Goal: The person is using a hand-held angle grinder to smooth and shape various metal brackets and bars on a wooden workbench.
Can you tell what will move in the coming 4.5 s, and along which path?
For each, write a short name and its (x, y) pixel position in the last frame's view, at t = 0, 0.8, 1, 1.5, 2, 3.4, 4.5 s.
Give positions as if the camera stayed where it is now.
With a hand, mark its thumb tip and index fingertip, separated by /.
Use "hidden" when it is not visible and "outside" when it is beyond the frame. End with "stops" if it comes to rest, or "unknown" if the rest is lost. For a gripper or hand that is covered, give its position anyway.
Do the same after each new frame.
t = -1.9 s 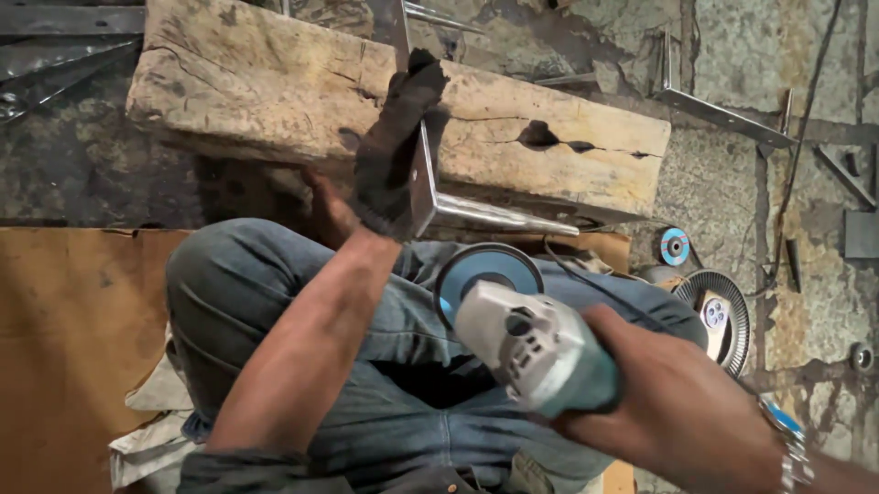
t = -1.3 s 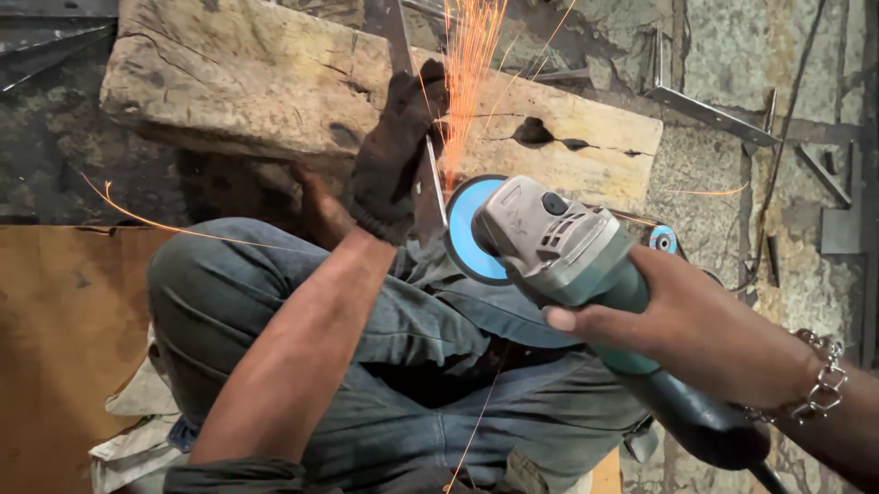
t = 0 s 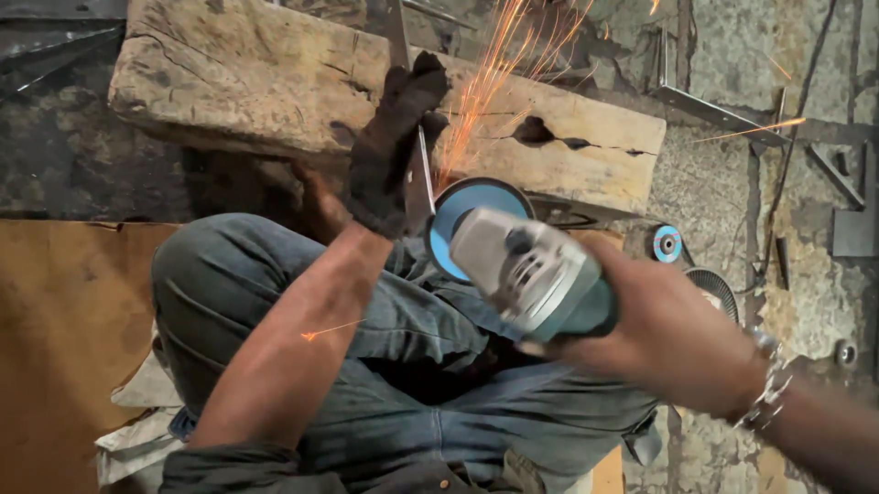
teal angle grinder with blue disc: (547, 285) (583, 270) (590, 255) (562, 286) (574, 288) (501, 297) (494, 316)
flat steel bracket with welded pins: (412, 121) (415, 121) (426, 126) (419, 121) (404, 114) (400, 107) (410, 113)
left hand: (429, 123)/(440, 88) (432, 119)/(445, 87) (429, 121)/(433, 89) (433, 113)/(449, 86) (412, 108)/(423, 79) (400, 95)/(415, 71) (440, 110)/(453, 84)
right hand: (532, 355)/(562, 272) (550, 315)/(573, 289) (564, 294)/(578, 276) (537, 354)/(561, 292) (549, 362)/(558, 304) (506, 344)/(536, 269) (485, 356)/(528, 286)

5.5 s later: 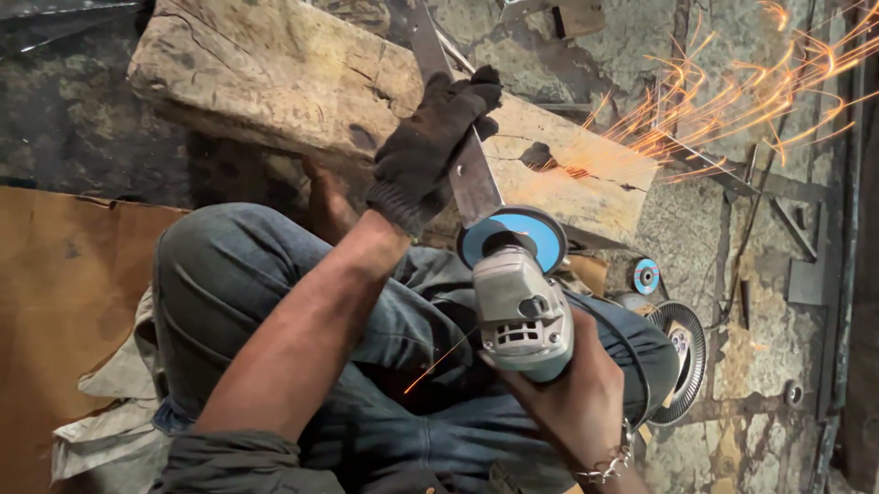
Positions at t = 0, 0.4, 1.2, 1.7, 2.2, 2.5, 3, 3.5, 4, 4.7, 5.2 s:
teal angle grinder with blue disc: (525, 329) (556, 318) (574, 360) (717, 305) (660, 304) (661, 303) (664, 289) (674, 296) (663, 295) (656, 290) (647, 284)
flat steel bracket with welded pins: (455, 123) (453, 126) (433, 103) (429, 101) (430, 90) (439, 91) (479, 120) (524, 41) (388, 116) (377, 175) (431, 163)
left hand: (477, 122)/(497, 102) (471, 109)/(493, 94) (433, 83)/(448, 64) (452, 94)/(451, 73) (430, 102)/(445, 81) (458, 109)/(467, 81) (494, 135)/(528, 107) (568, 35)/(549, 26) (419, 126)/(434, 136) (403, 198)/(413, 169) (481, 170)/(492, 153)
right hand: (493, 359)/(553, 306) (513, 356)/(557, 306) (531, 409)/(570, 343) (778, 348)/(682, 291) (699, 340)/(631, 291) (706, 337)/(634, 284) (716, 329)/(636, 272) (722, 329)/(645, 272) (712, 319)/(638, 264) (699, 316)/(630, 261) (687, 313)/(623, 261)

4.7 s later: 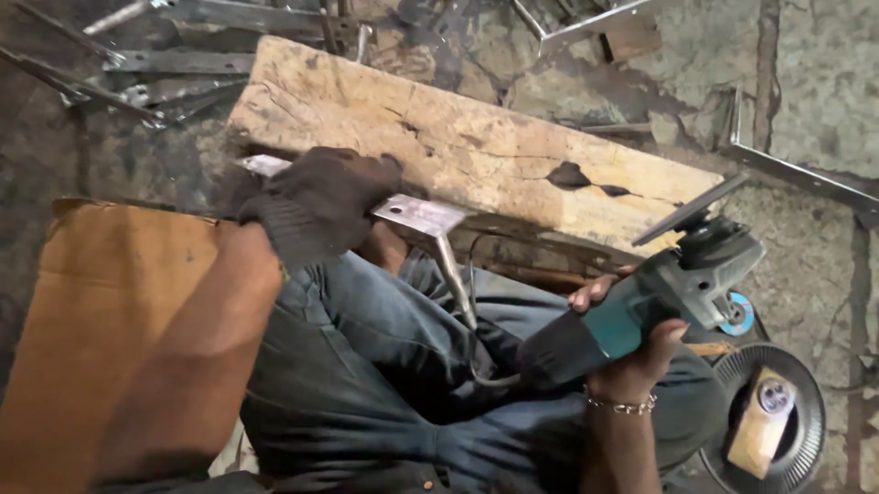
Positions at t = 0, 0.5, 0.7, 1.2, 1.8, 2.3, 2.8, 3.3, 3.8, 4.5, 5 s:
teal angle grinder with blue disc: (646, 302) (634, 295) (620, 293) (572, 292) (564, 289) (555, 294) (512, 293) (565, 311) (548, 310) (561, 341) (572, 307)
flat steel bracket with welded pins: (350, 192) (379, 177) (384, 162) (382, 149) (367, 152) (358, 153) stops
left hand: (373, 211)/(385, 186) (429, 181)/(435, 165) (431, 166)/(440, 143) (430, 156)/(437, 121) (441, 163)/(434, 124) (427, 152)/(416, 130) (414, 147)/(412, 132) (400, 144)/(407, 144) (400, 145)/(408, 150) (399, 144)/(412, 155) (397, 138)/(412, 153)
right hand: (689, 331)/(624, 272) (671, 326)/(614, 272) (639, 320)/(595, 281) (546, 308)/(548, 294) (550, 307)/(555, 288) (527, 319)/(537, 292) (473, 332)/(517, 290) (518, 357)/(550, 310) (512, 343)/(525, 309) (513, 387)/(549, 332) (556, 341)/(563, 312)

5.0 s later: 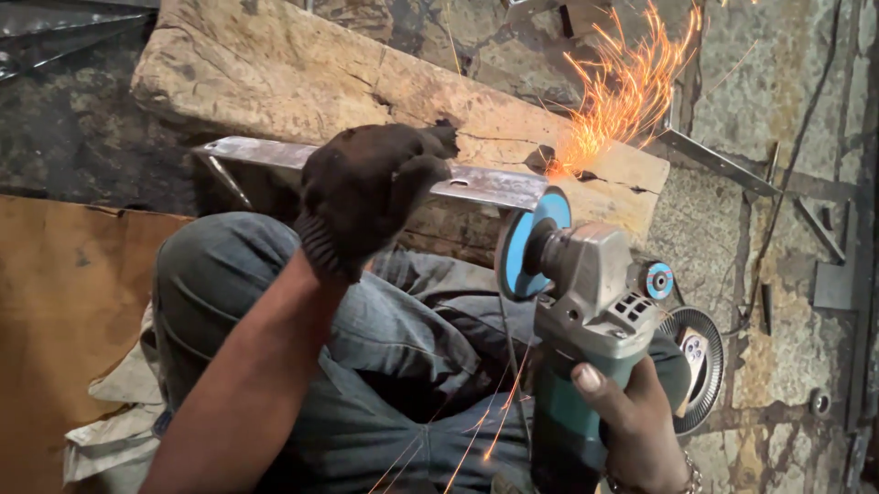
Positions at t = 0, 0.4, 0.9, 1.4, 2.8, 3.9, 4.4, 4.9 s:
teal angle grinder with blue disc: (588, 329) (569, 333) (598, 339) (585, 327) (587, 322) (538, 358) (587, 330) (536, 361)
left hand: (443, 159)/(439, 168) (446, 156)/(436, 163) (439, 155)/(435, 161) (440, 156)/(436, 166) (434, 155)/(433, 162) (421, 146)/(426, 150) (423, 150)/(429, 160) (420, 142)/(427, 153)
right hand: (586, 371)/(569, 329) (541, 388)/(558, 337) (567, 389)/(579, 338) (583, 360)/(560, 326) (584, 355)/(560, 319) (511, 413)/(550, 334) (572, 376)/(566, 325) (510, 425)/(537, 327)

